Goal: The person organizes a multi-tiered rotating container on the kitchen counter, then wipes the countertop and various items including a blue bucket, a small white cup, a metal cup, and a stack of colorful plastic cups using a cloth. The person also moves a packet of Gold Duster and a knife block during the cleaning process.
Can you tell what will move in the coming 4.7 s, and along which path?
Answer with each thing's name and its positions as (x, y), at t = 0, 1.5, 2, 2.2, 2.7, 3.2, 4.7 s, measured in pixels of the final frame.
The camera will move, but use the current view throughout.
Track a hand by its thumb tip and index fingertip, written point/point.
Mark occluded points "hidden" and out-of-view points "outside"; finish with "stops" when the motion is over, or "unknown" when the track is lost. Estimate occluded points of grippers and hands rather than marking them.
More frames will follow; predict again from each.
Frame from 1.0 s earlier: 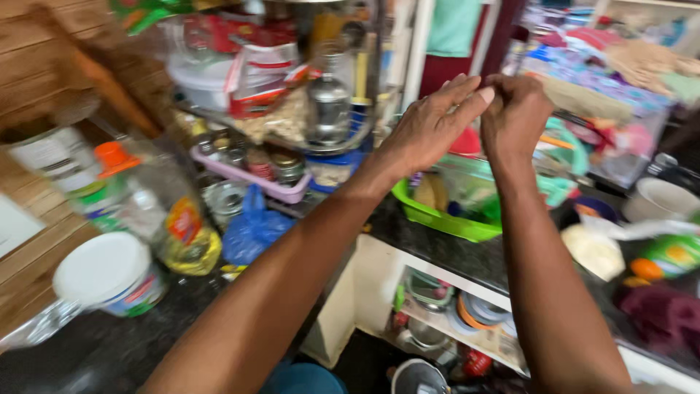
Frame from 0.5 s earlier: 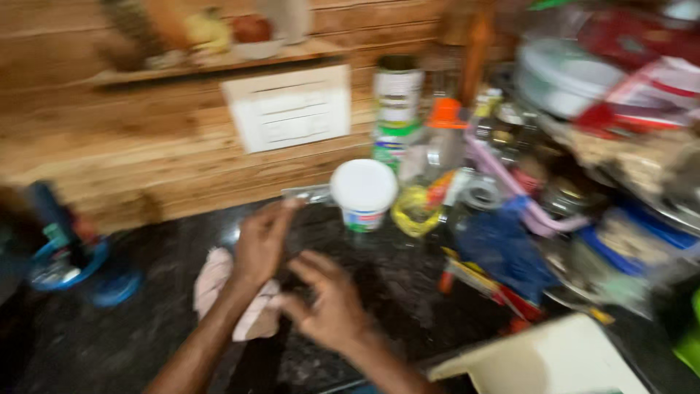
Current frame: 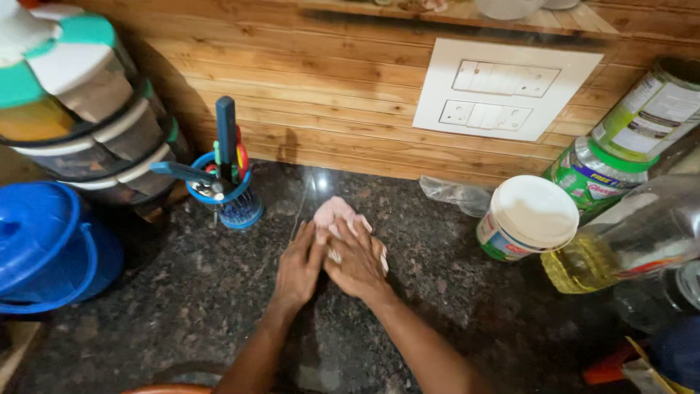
pink cloth: (345, 227) (368, 261) stops
clear plastic wrapper: (448, 193) (349, 206) (332, 227) (341, 230) (476, 226) outside hidden
small round translucent lid: (475, 204) (404, 233) (410, 224) (356, 226) hidden hidden hidden
left hand: (321, 242)/(311, 225) (323, 211)/(316, 208) (302, 224)/(298, 223) (333, 228)/(331, 225) (475, 251)/(478, 228) outside outside
right hand: (325, 261)/(328, 234) (394, 252)/(399, 235) (431, 220)/(430, 206) (374, 235)/(370, 215) (516, 271)/(530, 260) outside outside

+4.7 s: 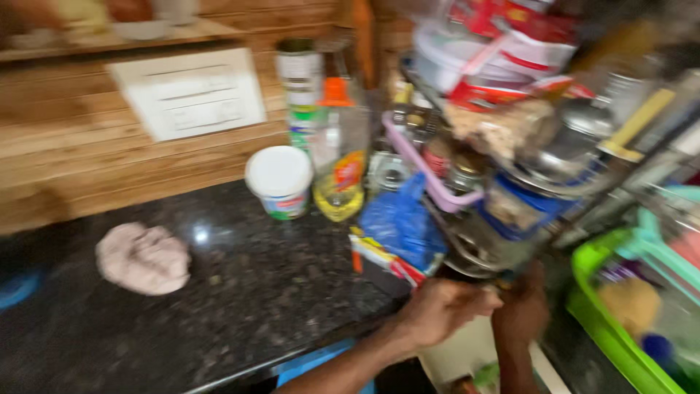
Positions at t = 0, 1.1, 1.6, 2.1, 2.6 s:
pink cloth: (143, 258) (136, 267) (154, 270) (93, 273) (104, 312)
blue knife and utensil holder: (15, 289) (15, 289) (15, 289) outside (32, 303)
left hand: (488, 299)/(495, 305) (115, 327)/(104, 312) outside (6, 285)/outside (46, 318)/outside
right hand: (514, 288)/(532, 273) (128, 296)/(140, 257) (155, 243)/(145, 244) (93, 256)/(84, 256) (104, 286)/(103, 268)

